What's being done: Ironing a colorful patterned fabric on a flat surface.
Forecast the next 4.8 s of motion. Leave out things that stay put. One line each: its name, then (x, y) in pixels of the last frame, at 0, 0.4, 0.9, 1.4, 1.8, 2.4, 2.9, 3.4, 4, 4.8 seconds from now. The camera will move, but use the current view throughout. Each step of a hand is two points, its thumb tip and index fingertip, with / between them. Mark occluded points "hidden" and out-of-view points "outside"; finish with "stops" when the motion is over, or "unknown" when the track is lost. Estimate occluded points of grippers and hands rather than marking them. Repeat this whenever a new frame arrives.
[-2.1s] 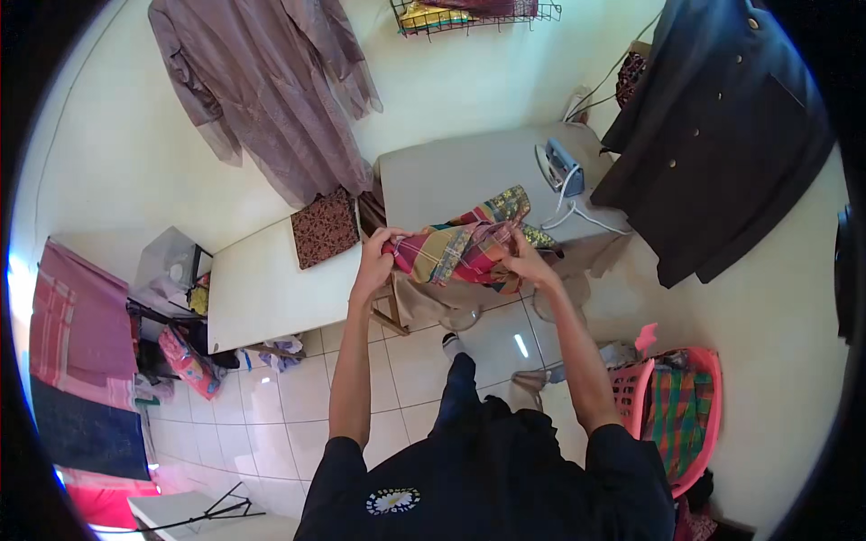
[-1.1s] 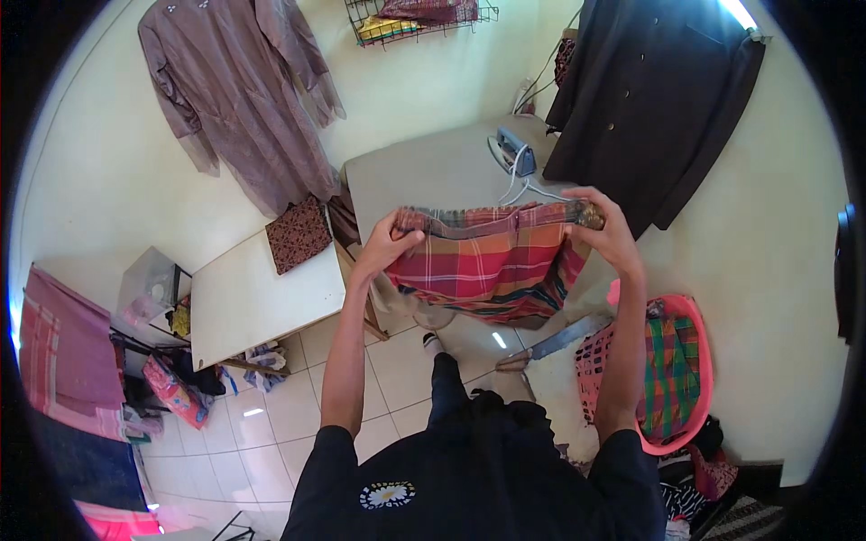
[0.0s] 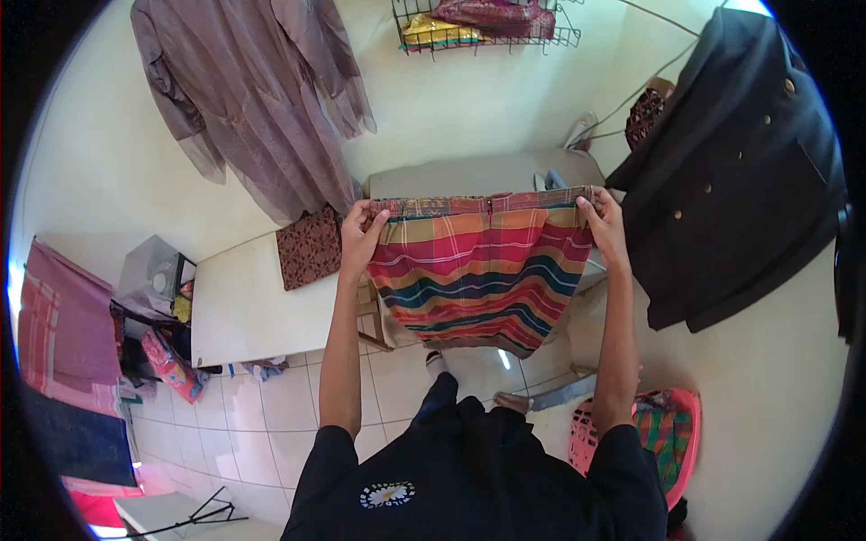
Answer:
colorful plaid skirt: (479, 268) (468, 220) (464, 232) (461, 247) (461, 235) stops
blue and white clothes iron: (551, 181) (551, 181) (551, 181) (551, 181) (551, 181) (556, 204) (568, 183) (479, 226) (499, 211) (491, 206)
left hand: (385, 210)/(380, 205) (387, 164)/(381, 165) (392, 169)/(382, 173) (396, 194)/(385, 195) (441, 206)/(428, 190) (468, 234)/(464, 213) (469, 231)/(464, 211) (463, 228)/(454, 210) (469, 228)/(460, 215) (476, 183)/(464, 176)
right hand: (579, 198)/(578, 190) (549, 140)/(554, 137) (510, 146)/(519, 147) (498, 172)/(505, 169) (462, 203)/(463, 183) (560, 195)/(573, 183) (571, 182)/(580, 176) (476, 222)/(492, 217) (495, 205)/(510, 201) (489, 204)/(503, 203)

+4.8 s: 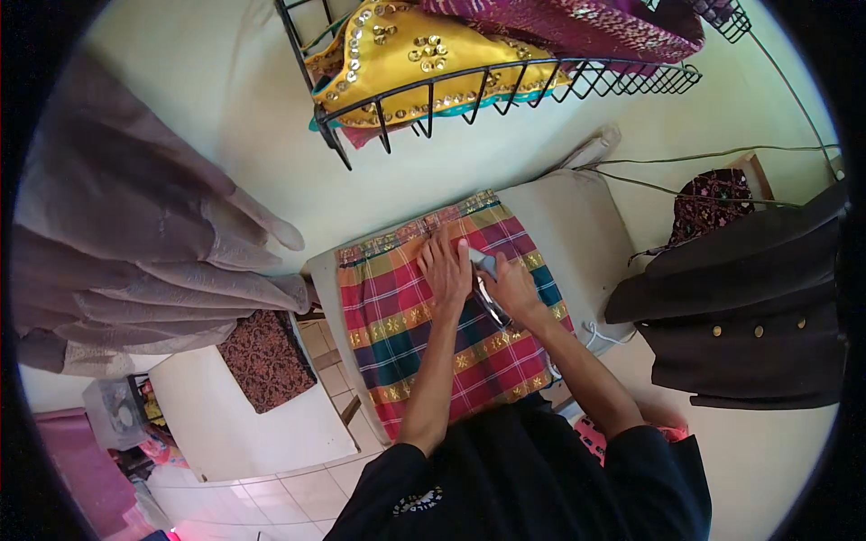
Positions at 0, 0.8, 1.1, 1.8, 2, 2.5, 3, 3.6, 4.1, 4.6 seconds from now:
blue and white clothes iron: (491, 289) (522, 274) (524, 301) (534, 328) (514, 321) (480, 316) (415, 292) (398, 281) (391, 288) (432, 282)
left hand: (463, 242)/(443, 225) (499, 253)/(488, 229) (496, 251)/(488, 226) (459, 347)/(457, 323) (426, 351)/(416, 329) (377, 319)/(366, 309) (350, 277)/(342, 271) (340, 270)/(335, 264) (342, 271)/(339, 266) (352, 281)/(332, 270)
right hand: (483, 272)/(500, 265) (514, 250)/(531, 249) (525, 288)/(542, 279) (533, 325)/(543, 309) (513, 324)/(520, 302) (471, 316)/(480, 293) (409, 297)/(411, 273) (385, 277)/(396, 254) (383, 289)/(394, 264) (413, 273)/(434, 258)

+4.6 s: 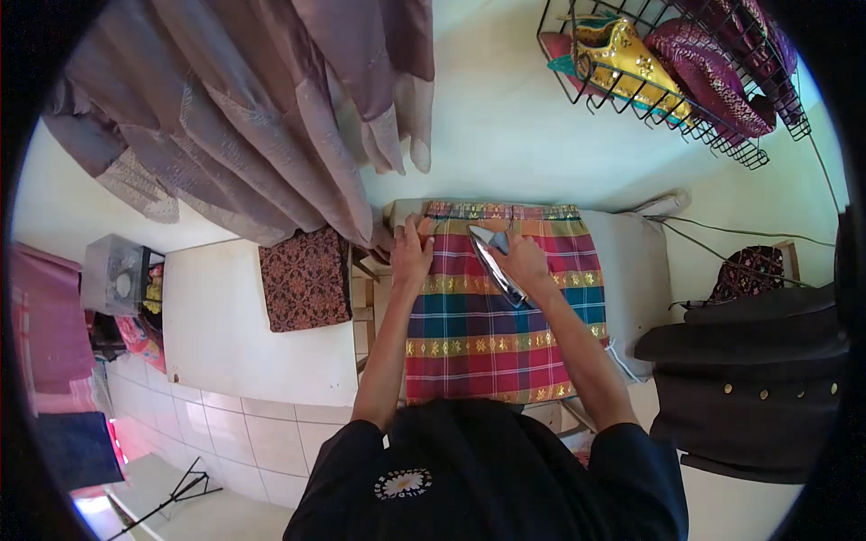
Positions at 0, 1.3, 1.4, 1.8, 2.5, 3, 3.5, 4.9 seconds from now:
blue and white clothes iron: (501, 264) (427, 353) (426, 353) (519, 355) (574, 339) (477, 314) (458, 277) (538, 286)
left hand: (425, 237)/(412, 220) (403, 345)/(404, 323) (403, 345)/(408, 321) (459, 357)/(452, 329) (455, 342)/(449, 319) (430, 282)/(426, 267) (414, 230)/(402, 222) (508, 269)/(504, 244)
right hand: (487, 250)/(507, 245) (422, 347)/(437, 339) (420, 345)/(435, 338) (523, 345)/(532, 336) (572, 328)/(592, 319) (471, 308)/(486, 289) (447, 264)/(467, 254) (538, 265)/(559, 265)

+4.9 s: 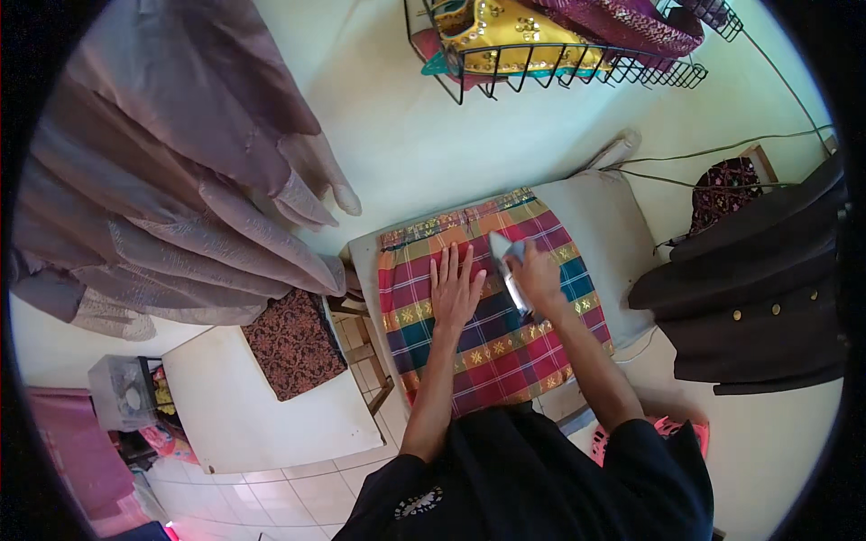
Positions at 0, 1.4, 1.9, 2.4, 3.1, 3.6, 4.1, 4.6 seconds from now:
blue and white clothes iron: (514, 277) (563, 274) (536, 330) (496, 359) (505, 393) (601, 318) (620, 283) (621, 260)
left hand: (479, 271)/(467, 247) (483, 265)/(472, 241) (453, 381)/(436, 362) (414, 411)/(395, 402) (450, 389)/(436, 369) (453, 383)/(438, 364) (425, 364)/(411, 352) (392, 324)/(376, 307)
right hand: (507, 257)/(528, 249) (555, 261)/(567, 256) (532, 336)/(533, 316) (488, 365)/(484, 342) (497, 407)/(505, 386) (593, 297)/(612, 295) (612, 261)/(628, 256) (612, 239)/(625, 231)

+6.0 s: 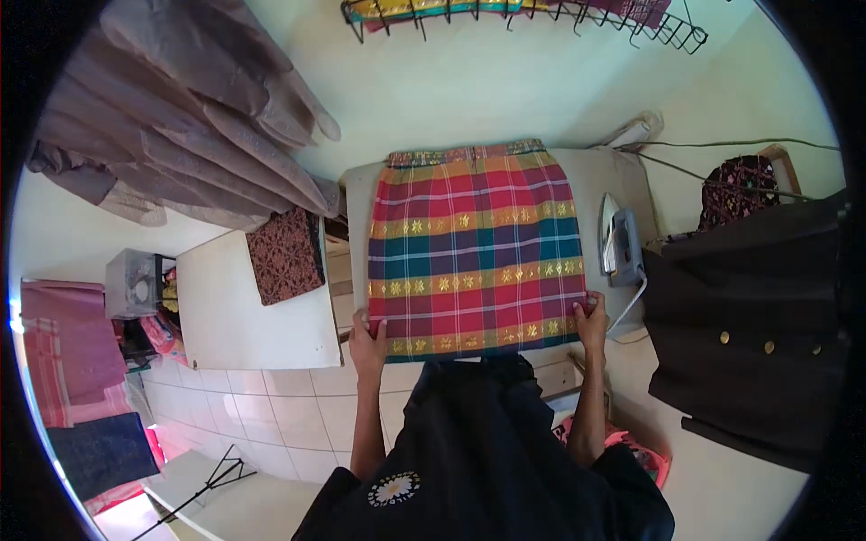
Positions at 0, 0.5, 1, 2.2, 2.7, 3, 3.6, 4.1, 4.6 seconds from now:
blue and white clothes iron: (620, 243) (620, 243) (618, 238) (423, 293) (409, 300) (404, 295) (490, 322) (568, 319) (528, 321)
left hand: (383, 323)/(368, 309) (387, 342)/(378, 338) (429, 302)/(422, 278) (375, 269)/(373, 246) (360, 264)/(373, 241) (361, 239)/(383, 226) (426, 287)/(414, 257) (426, 283)/(415, 255) (418, 274)/(415, 257)
right hand: (577, 304)/(588, 295) (588, 321)/(594, 318) (619, 213)/(639, 208) (413, 281)/(430, 266) (400, 289)/(415, 279) (397, 282)/(411, 271) (490, 314)/(508, 299) (569, 305)/(589, 293) (525, 323)/(535, 305)

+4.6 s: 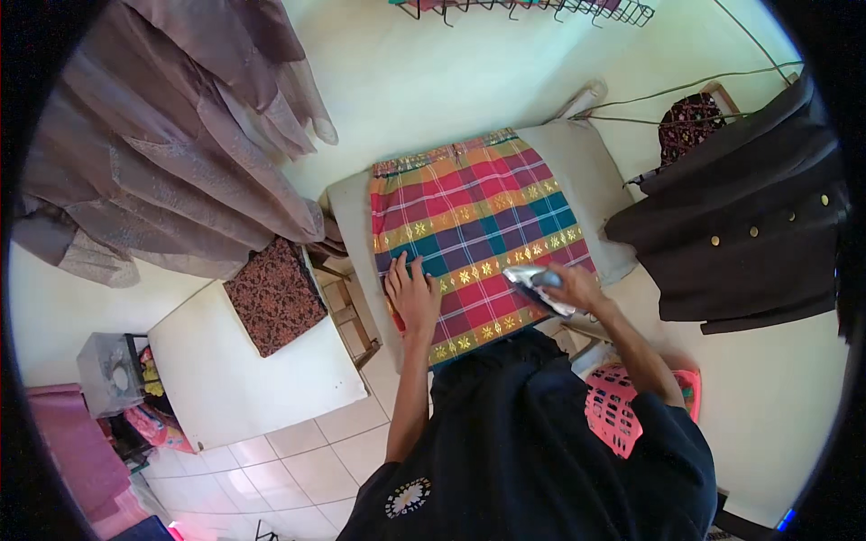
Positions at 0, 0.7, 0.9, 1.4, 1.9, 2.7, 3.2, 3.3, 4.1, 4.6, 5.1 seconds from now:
blue and white clothes iron: (540, 289) (472, 242) (515, 218) (519, 203) (512, 209) (543, 241) (570, 273) (582, 266) (592, 203) (601, 206) (601, 206)
left hand: (426, 274)/(418, 258) (449, 207)/(443, 191) (469, 220)/(457, 196) (472, 205)/(468, 181) (484, 198)/(479, 173) (477, 199)/(473, 177) (475, 196)/(472, 174) (469, 195)/(464, 174) (406, 351)/(387, 342) (409, 362)/(401, 365) (427, 376)/(413, 366)
right hand: (541, 291)/(545, 272) (467, 230)/(475, 212) (517, 200)/(529, 192) (518, 183)/(531, 174) (512, 191)/(527, 183) (547, 228)/(559, 219) (578, 265)/(589, 255) (588, 256)/(601, 246) (589, 190)/(598, 173) (584, 278)/(594, 273) (586, 285)/(590, 281)

